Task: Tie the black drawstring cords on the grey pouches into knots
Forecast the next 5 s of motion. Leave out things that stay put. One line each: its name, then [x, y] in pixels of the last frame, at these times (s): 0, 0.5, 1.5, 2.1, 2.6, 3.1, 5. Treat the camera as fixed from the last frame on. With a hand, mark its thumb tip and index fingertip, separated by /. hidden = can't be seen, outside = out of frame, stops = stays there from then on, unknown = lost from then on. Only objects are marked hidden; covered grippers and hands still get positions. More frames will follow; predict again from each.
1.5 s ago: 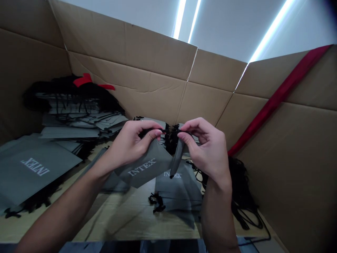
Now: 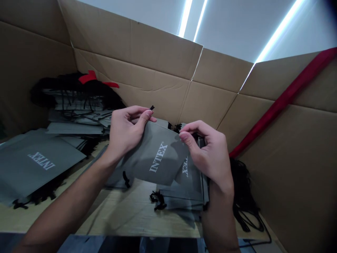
grey INTEX drawstring pouch: [154, 156] [144, 176] [150, 140] [108, 234] [109, 167] [114, 173] [137, 168]
grey INTEX drawstring pouch: [190, 171] [179, 158] hidden hidden hidden hidden [224, 175]
left hand: [155, 112]/[155, 115] [177, 139]/[170, 145] [145, 111]/[139, 115] [135, 187]/[138, 182] [97, 156]/[94, 162] [101, 160]/[95, 158] [176, 163]/[176, 156]
right hand: [178, 132]/[179, 136] [169, 137]/[165, 135] [156, 152]/[159, 143] [154, 162]/[149, 170] [153, 154]/[149, 146] [153, 161]/[152, 149] [230, 154]/[237, 161]

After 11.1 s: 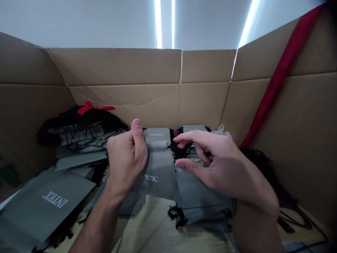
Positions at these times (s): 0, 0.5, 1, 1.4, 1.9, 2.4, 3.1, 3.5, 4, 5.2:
grey INTEX drawstring pouch: [155, 174] [177, 183] [176, 178] [184, 180] [183, 182] [179, 183] [179, 185] [177, 178] [174, 190] [179, 185]
left hand: [141, 124]/[144, 150] [175, 146]/[177, 142] [173, 150]/[174, 145] [168, 154]/[174, 153] [169, 156]/[171, 158] [169, 157]/[171, 156] [167, 162]/[170, 161] [173, 154]/[171, 146] [172, 149]/[169, 145] [171, 153]/[176, 151]
right hand: [173, 159]/[174, 141] [180, 142]/[178, 139] [183, 146]/[178, 144] [183, 150]/[177, 150] [181, 153]/[175, 153] [180, 155]/[175, 152] [181, 158]/[178, 156] [182, 150]/[180, 147] [178, 149]/[176, 148] [180, 151]/[175, 147]

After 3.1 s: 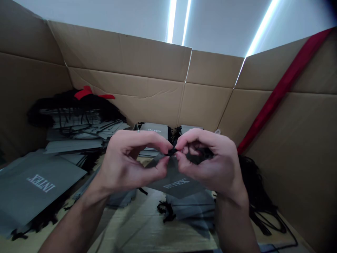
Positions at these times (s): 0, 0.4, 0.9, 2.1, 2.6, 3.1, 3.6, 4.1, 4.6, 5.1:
grey INTEX drawstring pouch: hidden hidden hidden hidden hidden hidden hidden [206, 186] [201, 186] [199, 187]
grey INTEX drawstring pouch: [175, 181] [174, 174] [171, 185] [175, 180] [177, 182] [176, 180] [174, 180] [170, 183] [170, 186] [167, 190]
left hand: [166, 157]/[170, 157] [173, 150]/[172, 142] [173, 145]/[171, 141] [171, 149]/[176, 148] [167, 155]/[172, 152] [168, 151]/[175, 150] [178, 151]/[178, 143] [175, 153]/[176, 157] [168, 157]/[170, 164] [165, 163]/[167, 170]
right hand: [180, 155]/[178, 152] [182, 148]/[181, 144] [178, 146]/[177, 145] [180, 149]/[175, 144] [178, 153]/[175, 148] [178, 150]/[176, 144] [185, 146]/[184, 141] [175, 155]/[181, 152] [176, 162]/[179, 156] [177, 166]/[179, 161]

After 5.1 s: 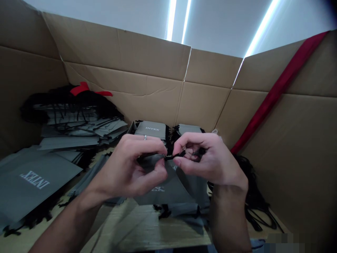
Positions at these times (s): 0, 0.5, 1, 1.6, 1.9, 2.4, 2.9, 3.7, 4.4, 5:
grey INTEX drawstring pouch: [192, 184] [193, 181] hidden hidden hidden hidden [190, 198] [191, 167] [188, 170] hidden
grey INTEX drawstring pouch: [161, 187] [157, 197] [170, 180] [169, 184] [167, 186] [156, 204] [146, 229] [158, 186] [167, 200] [164, 193]
left hand: [160, 161]/[162, 168] [167, 151]/[171, 156] [167, 150]/[172, 152] [169, 151]/[174, 155] [170, 150]/[171, 159] [169, 158]/[168, 169] [171, 169]/[164, 182] [168, 144]/[171, 148] [168, 145]/[171, 156] [170, 147]/[167, 158]
right hand: [171, 164]/[174, 159] [174, 162]/[177, 145] [175, 154]/[182, 141] [169, 158]/[171, 148] [168, 165]/[176, 152] [165, 168]/[170, 157] [180, 173]/[179, 159] [169, 146]/[174, 138] [163, 151]/[172, 145] [163, 144]/[177, 153]

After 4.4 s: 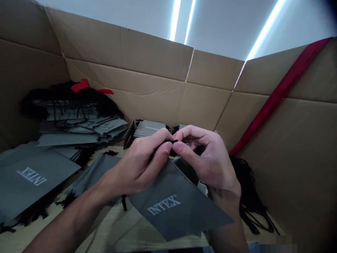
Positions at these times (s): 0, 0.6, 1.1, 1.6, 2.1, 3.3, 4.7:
grey INTEX drawstring pouch: [189, 171] hidden hidden hidden hidden [189, 173] [185, 163]
grey INTEX drawstring pouch: [167, 200] [164, 194] [169, 200] [172, 191] [171, 194] [157, 198] [147, 187]
left hand: [169, 145]/[171, 156] [171, 147]/[168, 159] [171, 152]/[174, 165] [169, 144]/[171, 149] [169, 141]/[172, 146] [172, 149]/[173, 157] [166, 138]/[166, 148]
right hand: [163, 151]/[173, 145] [164, 144]/[178, 154] [170, 140]/[179, 161] [167, 144]/[175, 141] [163, 139]/[169, 138] [161, 155]/[168, 146] [186, 126]/[179, 132]

